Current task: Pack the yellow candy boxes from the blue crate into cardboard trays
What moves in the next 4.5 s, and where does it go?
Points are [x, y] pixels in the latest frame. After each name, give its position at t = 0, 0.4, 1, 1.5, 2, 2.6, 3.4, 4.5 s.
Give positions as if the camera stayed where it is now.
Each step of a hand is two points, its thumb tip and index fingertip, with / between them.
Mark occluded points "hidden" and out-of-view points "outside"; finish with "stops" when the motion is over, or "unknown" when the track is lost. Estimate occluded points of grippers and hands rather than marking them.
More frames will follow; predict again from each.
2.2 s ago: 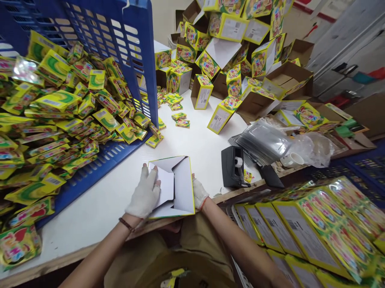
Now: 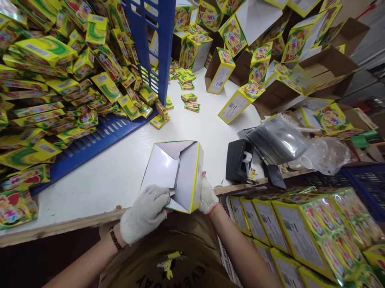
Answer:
yellow cardboard tray with brown interior: [173, 176] [172, 177] [166, 160] [160, 172] [160, 177] [159, 175] [161, 175] [168, 173]
left hand: [161, 206]/[170, 205] [168, 203]/[175, 197] [165, 237]/[172, 229] [176, 170]/[176, 175] [177, 175]/[171, 182] [174, 172]/[175, 176] [170, 163]/[171, 163] [154, 171]/[133, 147]
right hand: [201, 171]/[182, 172] [202, 171]/[179, 175] [181, 193]/[177, 196] [183, 198]/[179, 198] [177, 168]/[176, 166] [182, 166]/[178, 167] [178, 167]/[176, 159] [198, 167]/[190, 171]

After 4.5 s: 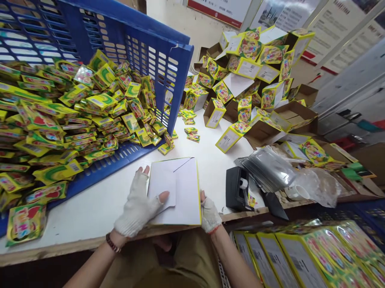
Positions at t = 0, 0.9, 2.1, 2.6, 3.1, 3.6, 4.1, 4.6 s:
yellow cardboard tray with brown interior: [174, 191] [180, 189] [175, 201] [175, 197] [173, 199] stops
stack of yellow candy boxes: hidden hidden hidden [105, 198] [110, 200] [158, 185] [156, 191] [132, 216]
left hand: [163, 189]/[147, 168] [142, 176]/[142, 165] [9, 177]/outside [62, 164]/[52, 166] [89, 159]/[88, 160] [125, 201]/[124, 201] [85, 192]/[111, 187] [121, 219]/[120, 217]
right hand: [200, 189]/[192, 194] [201, 189]/[194, 191] [171, 202]/[169, 199] [171, 201]/[168, 199] [172, 198]/[169, 199] [147, 184]/[149, 181] [144, 194]/[148, 190] [124, 226]/[121, 216]

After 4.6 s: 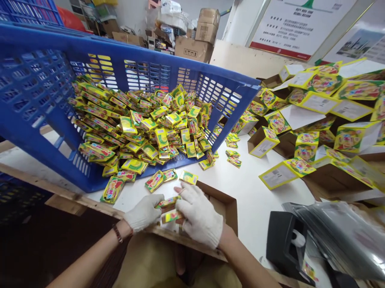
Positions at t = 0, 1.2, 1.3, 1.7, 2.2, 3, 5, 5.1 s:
yellow cardboard tray with brown interior: [215, 212] [215, 212] [215, 212] [215, 212] [215, 212] [213, 214] [207, 220] [207, 220]
stack of yellow candy boxes: [171, 213] [153, 213] [153, 206] [151, 212] [201, 200] [196, 225] [192, 226] [192, 226]
right hand: [174, 217]/[173, 208] [160, 216]/[156, 207] [160, 214]/[155, 203] [153, 220]/[155, 196] [200, 204]/[197, 191] [196, 218]/[189, 217] [148, 193]/[145, 198] [149, 194]/[150, 196]

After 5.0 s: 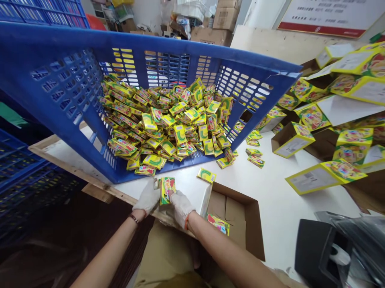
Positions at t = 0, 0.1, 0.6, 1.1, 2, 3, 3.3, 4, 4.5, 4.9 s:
yellow cardboard tray with brown interior: [232, 224] [232, 224] [232, 224] [232, 224] [236, 214] [232, 216] stops
stack of yellow candy boxes: [167, 190] [171, 187] [167, 190] [168, 193] [230, 200] [222, 207] stops
stack of yellow candy boxes: hidden hidden hidden hidden [151, 167] [170, 177] [187, 180] [177, 182] [182, 180] [173, 189]
left hand: [164, 184]/[161, 184] [161, 181]/[163, 187] [161, 162]/[160, 159] [161, 178]/[163, 175] [210, 197]/[209, 189] [176, 178]/[170, 177] [180, 170]/[181, 177] unknown
right hand: [168, 187]/[166, 191] [169, 188]/[170, 189] [172, 193]/[173, 187] [172, 200]/[171, 179] [234, 199]/[226, 201] [205, 196]/[203, 186] [182, 191]/[183, 177] [181, 186]/[182, 185] [178, 180]/[181, 178] [176, 198]/[175, 187]

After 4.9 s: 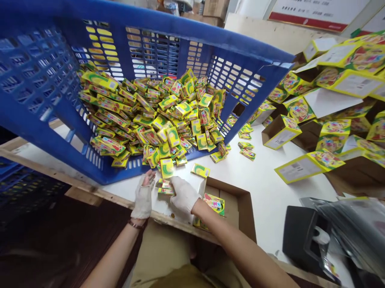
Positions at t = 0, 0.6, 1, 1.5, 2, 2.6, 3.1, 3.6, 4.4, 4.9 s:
stack of yellow candy boxes: [214, 205] [214, 205] [219, 215] [216, 211] [217, 210] [214, 204] [213, 200] stops
stack of yellow candy boxes: [165, 188] [165, 190] [220, 187] [218, 190] [220, 189] [212, 187] stops
stack of yellow candy boxes: [167, 167] [167, 167] [167, 167] [167, 167] [167, 167] [167, 167] [167, 167] [178, 174] [173, 188] [160, 194]
left hand: [149, 175]/[155, 172] [145, 178]/[154, 170] [231, 225]/[225, 206] [227, 228]/[219, 206] [228, 229]/[219, 205] [229, 230]/[220, 207] [206, 188]/[206, 181] [177, 175]/[171, 168] [145, 165]/[145, 161] [159, 179]/[160, 181]
right hand: [170, 197]/[168, 186] [169, 198]/[167, 183] [221, 192]/[222, 179] [217, 186]/[216, 189] [223, 190]/[227, 189] [215, 189]/[218, 188] [219, 191]/[218, 187] [217, 191]/[221, 176] [174, 192]/[176, 188] [166, 199]/[165, 190]

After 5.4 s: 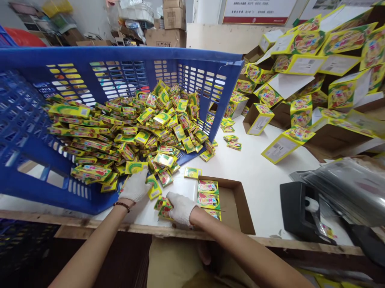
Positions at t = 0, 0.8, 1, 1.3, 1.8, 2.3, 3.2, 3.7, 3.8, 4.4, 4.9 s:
stack of yellow candy boxes: [164, 208] [166, 198] [161, 197] [160, 214] [164, 209] [241, 214] [228, 219] stops
stack of yellow candy boxes: hidden hidden hidden hidden hidden hidden [171, 176] [167, 175] [167, 174] [187, 183] [162, 205]
left hand: [150, 183]/[149, 172] [149, 191]/[152, 194] [150, 199]/[154, 196] [156, 199]/[156, 195] [144, 195]/[157, 191] [220, 227]/[215, 216] [214, 225]/[217, 219] [165, 164]/[162, 164] [165, 168]/[162, 172] [151, 172]/[149, 174] [152, 193]/[154, 193]
right hand: [167, 216]/[167, 206] [170, 188]/[159, 192] [157, 197]/[160, 187] [163, 221]/[159, 201] [162, 219]/[165, 203] [232, 213]/[228, 209] [229, 227]/[220, 213] [221, 218]/[219, 213] [216, 200]/[212, 197] [191, 187]/[191, 181] [170, 203]/[166, 198]

